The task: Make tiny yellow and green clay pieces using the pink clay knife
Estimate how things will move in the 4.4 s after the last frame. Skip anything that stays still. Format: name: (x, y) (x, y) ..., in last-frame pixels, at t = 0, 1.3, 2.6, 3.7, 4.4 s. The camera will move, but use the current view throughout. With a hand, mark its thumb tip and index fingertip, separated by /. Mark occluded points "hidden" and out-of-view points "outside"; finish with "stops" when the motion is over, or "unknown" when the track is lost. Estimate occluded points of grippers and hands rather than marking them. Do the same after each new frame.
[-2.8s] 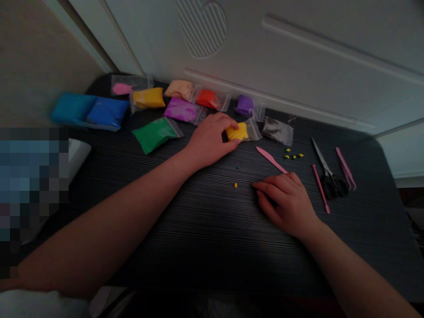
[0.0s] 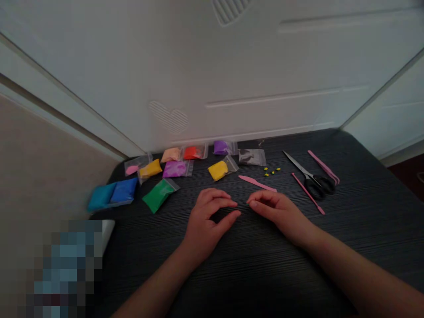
tiny green clay piece: (248, 204) (245, 228) (248, 243) (246, 235) (246, 235)
left hand: (235, 214)/(236, 207) (238, 227)/(240, 222) (242, 249)/(241, 233) (240, 240)/(241, 235) (240, 240)/(241, 234)
right hand: (250, 204)/(247, 207) (249, 229)/(240, 230) (248, 245)/(244, 244) (247, 237)/(243, 235) (249, 237)/(244, 235)

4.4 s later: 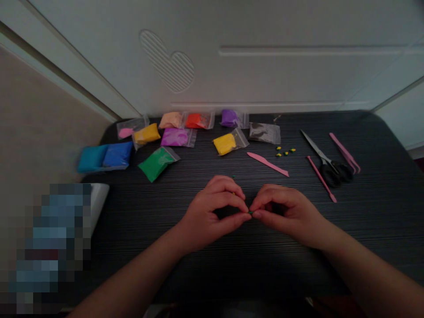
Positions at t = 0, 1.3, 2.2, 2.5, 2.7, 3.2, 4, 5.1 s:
tiny yellow clay piece: hidden hidden (234, 194) (234, 194) (234, 195) (237, 194) (246, 200) (247, 200)
tiny green clay piece: (251, 214) (251, 209) (252, 202) (252, 201) (251, 195) hidden hidden hidden
left hand: (247, 218)/(249, 213) (240, 214)/(247, 211) (232, 196)/(236, 193) (233, 196)/(236, 192) (232, 196)/(236, 193) (235, 197)/(239, 194) (242, 205)/(246, 200) (243, 205)/(248, 200)
right hand: (257, 216)/(251, 214) (256, 215)/(251, 208) (257, 207)/(253, 202) (256, 206)/(252, 202) (256, 199)/(253, 196) (259, 195)/(255, 189) (255, 206)/(250, 202) (256, 205)/(251, 202)

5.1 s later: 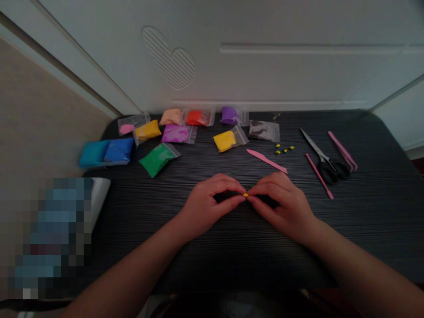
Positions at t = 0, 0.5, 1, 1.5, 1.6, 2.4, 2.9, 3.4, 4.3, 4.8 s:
tiny yellow clay piece: (245, 195) (246, 194) (245, 193) (245, 192) (245, 192) (241, 190) (236, 186) (235, 184) (231, 182) (230, 174)
tiny green clay piece: hidden hidden hidden hidden hidden hidden hidden (251, 183) (249, 186) (262, 167)
left hand: (242, 200)/(247, 195) (243, 199)/(243, 192) (244, 197)/(242, 190) (244, 197)/(241, 184) (244, 198)/(241, 182) (241, 193)/(240, 184) (237, 189)/(235, 180) (235, 185)/(234, 176) (229, 183)/(229, 175) (230, 174)/(229, 166)
right hand: (254, 200)/(250, 196) (253, 200)/(250, 196) (252, 200)/(249, 195) (253, 199)/(250, 195) (253, 199)/(249, 194) (258, 194)/(253, 188) (258, 189)/(252, 187) (260, 189)/(251, 186) (255, 190)/(249, 187) (259, 184)/(255, 185)

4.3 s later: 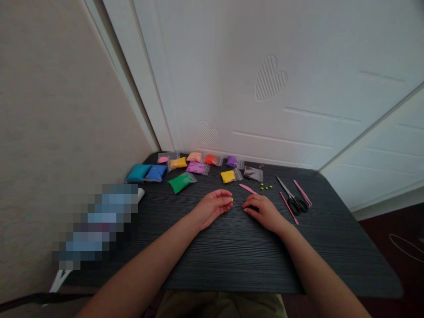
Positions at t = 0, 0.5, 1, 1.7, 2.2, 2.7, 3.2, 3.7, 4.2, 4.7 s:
tiny yellow clay piece: (232, 200) (232, 194) (250, 147) (257, 151) (261, 157) (267, 165) (270, 168) stops
tiny green clay piece: (242, 208) (250, 188) (264, 154) (265, 159) (264, 166) (268, 171) (272, 171) (271, 170) (270, 170) (270, 173)
left hand: (231, 200)/(231, 196) (233, 194)/(232, 189) (247, 147)/(247, 140) (255, 152)/(254, 143) (260, 158)/(260, 149) (265, 168)/(266, 156) (268, 171)/(270, 162) (268, 171)/(269, 163) (268, 172)/(269, 163) (268, 172)/(269, 159)
right hand: (246, 210)/(242, 209) (249, 202)/(247, 205) (269, 159)/(266, 159) (268, 170)/(266, 159) (269, 176)/(265, 166) (273, 179)/(271, 173) (276, 181)/(274, 174) (275, 181)/(272, 173) (275, 183)/(272, 171) (275, 185)/(270, 162)

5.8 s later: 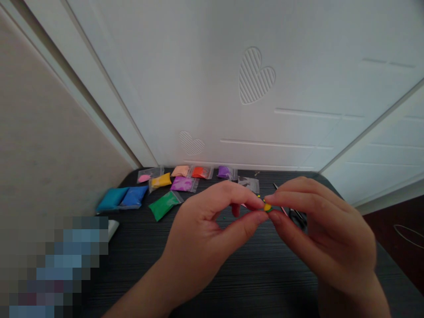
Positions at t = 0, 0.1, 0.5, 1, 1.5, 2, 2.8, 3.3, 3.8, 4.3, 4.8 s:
tiny yellow clay piece: (268, 208) (267, 207) (267, 206) (270, 214) (271, 214) (272, 215) (276, 215) (270, 215) (269, 213) (267, 213) (273, 215)
left hand: (260, 217)/(262, 208) (258, 215)/(263, 208) (256, 213)/(263, 208) (257, 221)/(267, 216) (256, 221)/(271, 215) (258, 224)/(275, 218) (257, 218)/(266, 211) (265, 222)/(268, 214) (261, 223)/(269, 211) stops
right hand: (275, 222)/(268, 202) (275, 221)/(267, 203) (276, 223)/(268, 204) (279, 226)/(272, 212) (279, 221)/(271, 212) (278, 229)/(273, 210) (280, 227)/(276, 213) (277, 223)/(273, 209) (275, 223)/(271, 210) (279, 222)/(274, 207) (279, 227)/(275, 214)

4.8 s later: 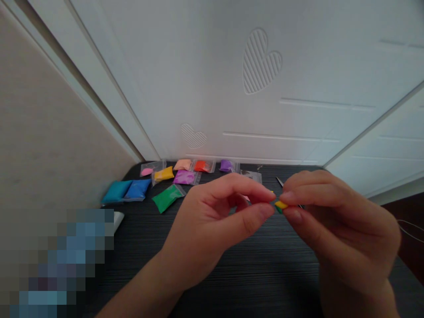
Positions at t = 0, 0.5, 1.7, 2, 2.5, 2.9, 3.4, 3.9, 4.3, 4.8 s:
tiny yellow clay piece: (281, 205) (280, 204) (279, 205) (280, 204) (279, 204) (276, 202) (281, 209) (256, 209) (232, 227) (232, 228)
tiny green clay piece: (278, 208) (279, 209) (278, 210) (279, 210) (278, 209) (274, 208) (280, 215) (256, 213) (232, 230) (232, 231)
left hand: (270, 211)/(273, 200) (271, 212)/(277, 204) (268, 210)/(276, 202) (267, 210)/(275, 204) (267, 208)/(273, 203) (264, 209)/(274, 202) (266, 217)/(282, 209) (226, 188)/(233, 180) (225, 209)/(230, 208) (227, 210)/(230, 211)
right hand: (286, 217)/(284, 204) (286, 216)/(283, 201) (283, 210)/(281, 200) (285, 212)/(283, 200) (281, 213)/(279, 201) (280, 215)/(280, 201) (286, 220)/(285, 205) (262, 219)/(255, 213) (237, 231)/(234, 229) (237, 232)/(233, 229)

